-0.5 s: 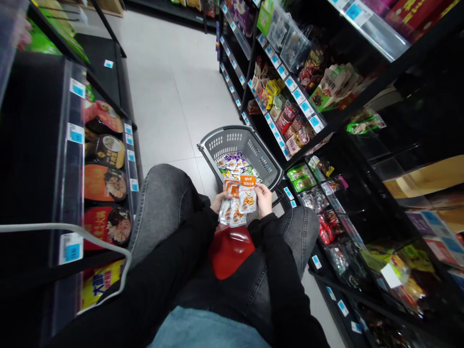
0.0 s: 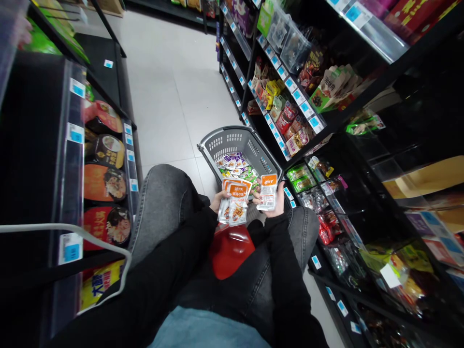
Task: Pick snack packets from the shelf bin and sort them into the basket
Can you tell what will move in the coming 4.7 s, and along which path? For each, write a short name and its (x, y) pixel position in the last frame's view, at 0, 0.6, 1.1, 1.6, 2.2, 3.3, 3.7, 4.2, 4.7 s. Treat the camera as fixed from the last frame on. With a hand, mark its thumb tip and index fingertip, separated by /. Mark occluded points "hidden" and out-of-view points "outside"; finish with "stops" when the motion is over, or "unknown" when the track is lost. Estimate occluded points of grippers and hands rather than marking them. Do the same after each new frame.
stack of orange-and-white snack packets: hidden (231, 198) (231, 197) (231, 198) (230, 196) (225, 192) (219, 191) (228, 193) (231, 195)
orange-and-white snack packet: hidden hidden hidden hidden (251, 193) (261, 200) (249, 186) hidden hidden
right hand: (279, 181)/(261, 187) (266, 186)/(267, 189) (238, 196)/(240, 190) (235, 206)/(237, 192) (254, 191)/(253, 189) (264, 201)/(263, 199) (259, 191)/(260, 187) (232, 199)/(234, 191) (254, 193)/(251, 191)

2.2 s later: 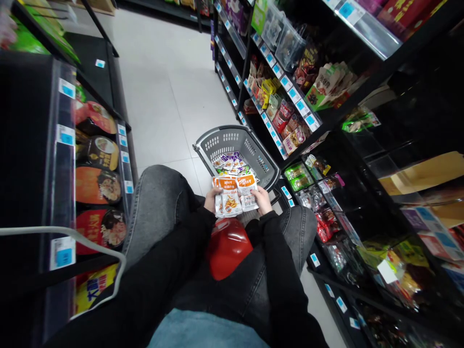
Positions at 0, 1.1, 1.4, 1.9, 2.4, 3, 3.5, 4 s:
stack of orange-and-white snack packets: (226, 196) (221, 192) (215, 192) (224, 193) (228, 196) (229, 197) (225, 195) (225, 195)
orange-and-white snack packet: (247, 192) (258, 199) (245, 186) hidden hidden hidden hidden hidden
orange-and-white snack packet: hidden hidden hidden hidden (245, 193) (248, 190) (245, 180) hidden
left hand: (222, 190)/(237, 185) (218, 187)/(228, 179) (215, 185)/(220, 180) (231, 188)/(231, 182) (229, 195)/(235, 187) (228, 197)/(235, 186) (225, 193)/(232, 185) (232, 193)/(233, 188)
right hand: (251, 190)/(249, 189) (261, 200)/(260, 199) (256, 190)/(257, 186) (228, 199)/(230, 192) (251, 192)/(247, 191) (252, 189)/(249, 188) (255, 188)/(255, 188) (227, 204)/(232, 192)

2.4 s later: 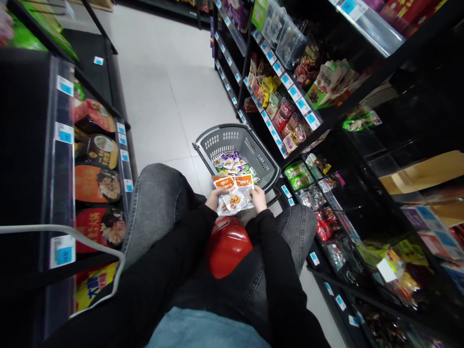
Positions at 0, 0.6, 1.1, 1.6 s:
orange-and-white snack packet: (245, 191) (248, 189) (245, 179) hidden
right hand: (251, 191)/(247, 189) (252, 188)/(249, 187) (255, 187)/(255, 187) (227, 203)/(232, 191)

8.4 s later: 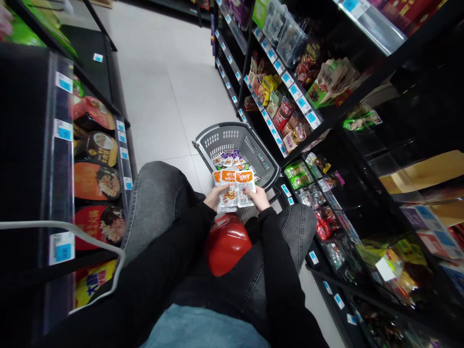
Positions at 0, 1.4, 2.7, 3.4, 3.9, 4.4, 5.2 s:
orange-and-white snack packet: hidden hidden (258, 186) (246, 185) (245, 186) hidden hidden
left hand: (231, 186)/(238, 182) (227, 189)/(228, 183) (231, 183)/(239, 182) (233, 186)/(238, 182) (232, 186)/(238, 182) (227, 186)/(230, 182) (234, 184)/(234, 183)
right hand: (243, 190)/(243, 189) (249, 188)/(252, 186) (260, 178)/(252, 182) (245, 184)/(245, 186) (246, 185)/(245, 184) unknown

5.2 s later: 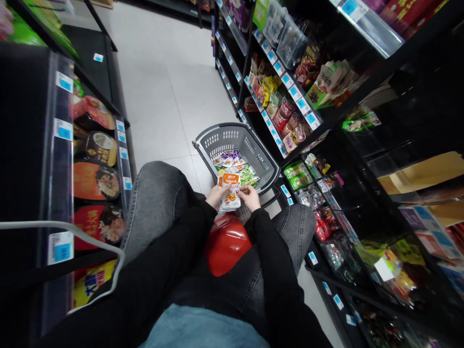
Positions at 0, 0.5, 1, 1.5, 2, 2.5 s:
left hand: (233, 185)/(234, 183) (231, 184)/(238, 179) (228, 180)/(232, 179) (236, 189)/(235, 181) (230, 184)/(229, 179) (219, 181)/(227, 180)
right hand: (236, 192)/(240, 190) (232, 191)/(237, 181) (246, 185)/(244, 184) (240, 188)/(240, 188) (244, 188)/(242, 188) (251, 188)/(250, 190)

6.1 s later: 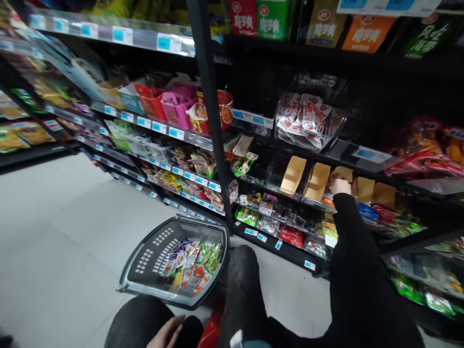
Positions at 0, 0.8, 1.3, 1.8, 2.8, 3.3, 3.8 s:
bunch of orange-and-white snack packets: hidden (204, 335) (155, 347) (137, 347) outside outside outside
right hand: (333, 186)/(335, 181) (218, 325)/(203, 289) (170, 310)/(175, 281) outside/(163, 310) (195, 311)/(193, 302) (200, 310)/(202, 300) (198, 311)/(200, 301)

